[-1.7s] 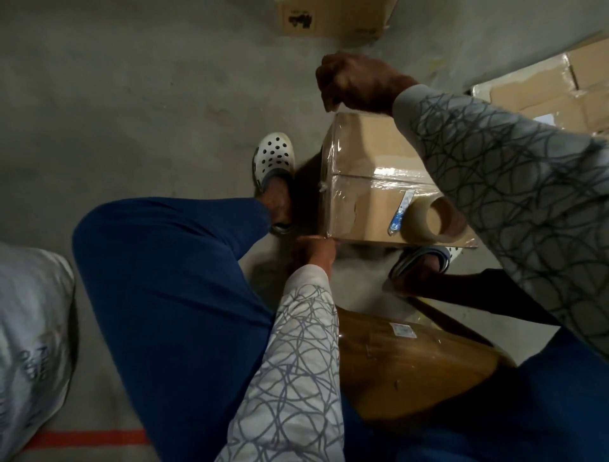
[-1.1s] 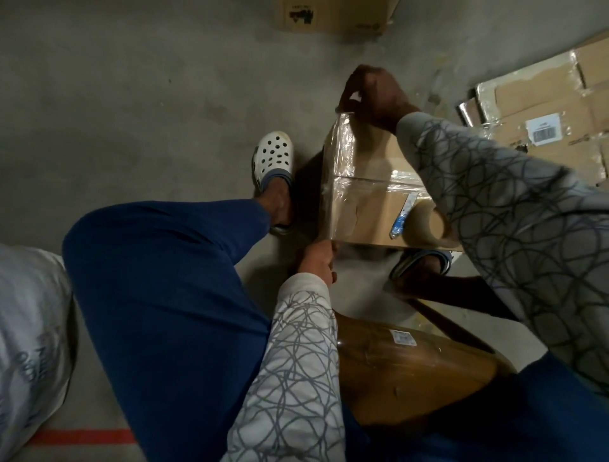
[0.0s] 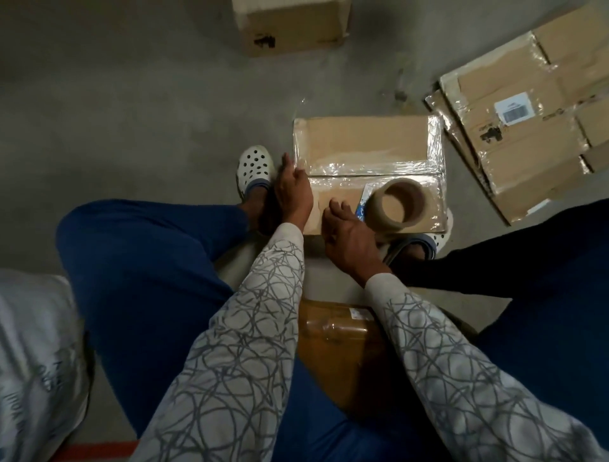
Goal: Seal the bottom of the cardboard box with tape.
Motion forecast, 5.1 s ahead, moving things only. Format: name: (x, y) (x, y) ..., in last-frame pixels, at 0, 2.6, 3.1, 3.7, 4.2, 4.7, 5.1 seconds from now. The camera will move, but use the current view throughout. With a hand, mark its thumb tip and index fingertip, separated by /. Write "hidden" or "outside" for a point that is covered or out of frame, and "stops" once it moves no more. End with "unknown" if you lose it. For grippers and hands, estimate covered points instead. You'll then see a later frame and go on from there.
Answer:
roll of clear packing tape: (397, 205) (397, 205) (397, 205) (398, 200) (394, 209) (393, 217) (390, 227)
right hand: (328, 238)/(325, 210) (326, 269)/(326, 268) (333, 261)/(332, 258) (396, 226)/(399, 218) (406, 225)/(408, 215) (403, 239)/(410, 220) (397, 251)/(404, 232)

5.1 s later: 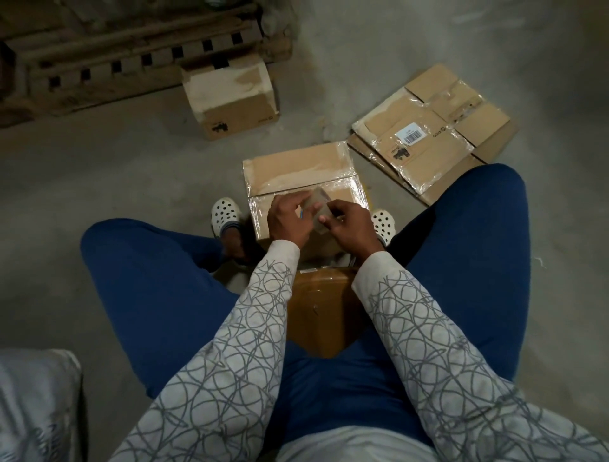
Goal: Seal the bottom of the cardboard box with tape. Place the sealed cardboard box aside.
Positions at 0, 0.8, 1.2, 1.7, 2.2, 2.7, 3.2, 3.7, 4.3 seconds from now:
taped cardboard box: (304, 193) (304, 193) (304, 193) (304, 193) (304, 193) (304, 193) (303, 186) (300, 136) (292, 130)
roll of clear packing tape: (317, 209) (344, 204) (377, 179) (386, 189) (390, 174) stops
blue utility knife: (302, 205) (302, 205) (305, 203) (307, 207) (332, 176) hidden hidden hidden hidden
left hand: (315, 204)/(308, 196) (332, 218)/(334, 191) (308, 215)/(309, 203) (312, 221)/(301, 213) (334, 184)/(339, 184) (282, 182)/(271, 172) (265, 179)/(257, 188) (235, 186)/(243, 179) (233, 186)/(241, 177)
right hand: (320, 217)/(325, 207) (339, 221)/(342, 207) (374, 181)/(383, 165) (376, 185)/(381, 179) (337, 172)/(337, 176) (369, 171)/(376, 168) (346, 179)/(351, 175) (387, 142)/(364, 168) (384, 147)/(351, 162)

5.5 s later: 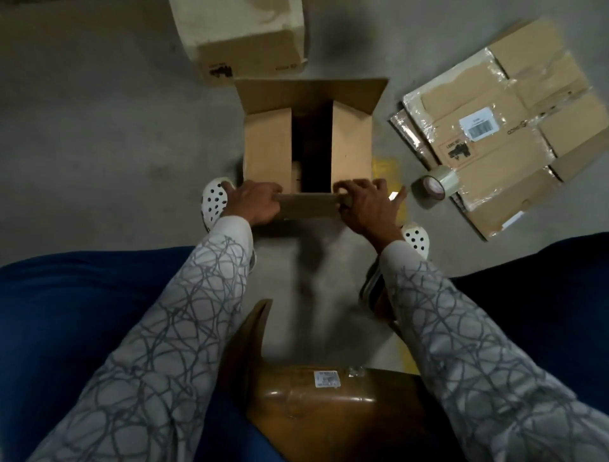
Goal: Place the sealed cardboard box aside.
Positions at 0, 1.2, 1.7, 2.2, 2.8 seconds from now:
taped cardboard box: (309, 151) (302, 150) outside outside outside
left hand: (275, 201)/(281, 187) (269, 178)/(256, 142) outside outside outside
right hand: (338, 206)/(338, 184) (334, 158)/(343, 138) (309, 15)/outside outside (280, 11)/outside

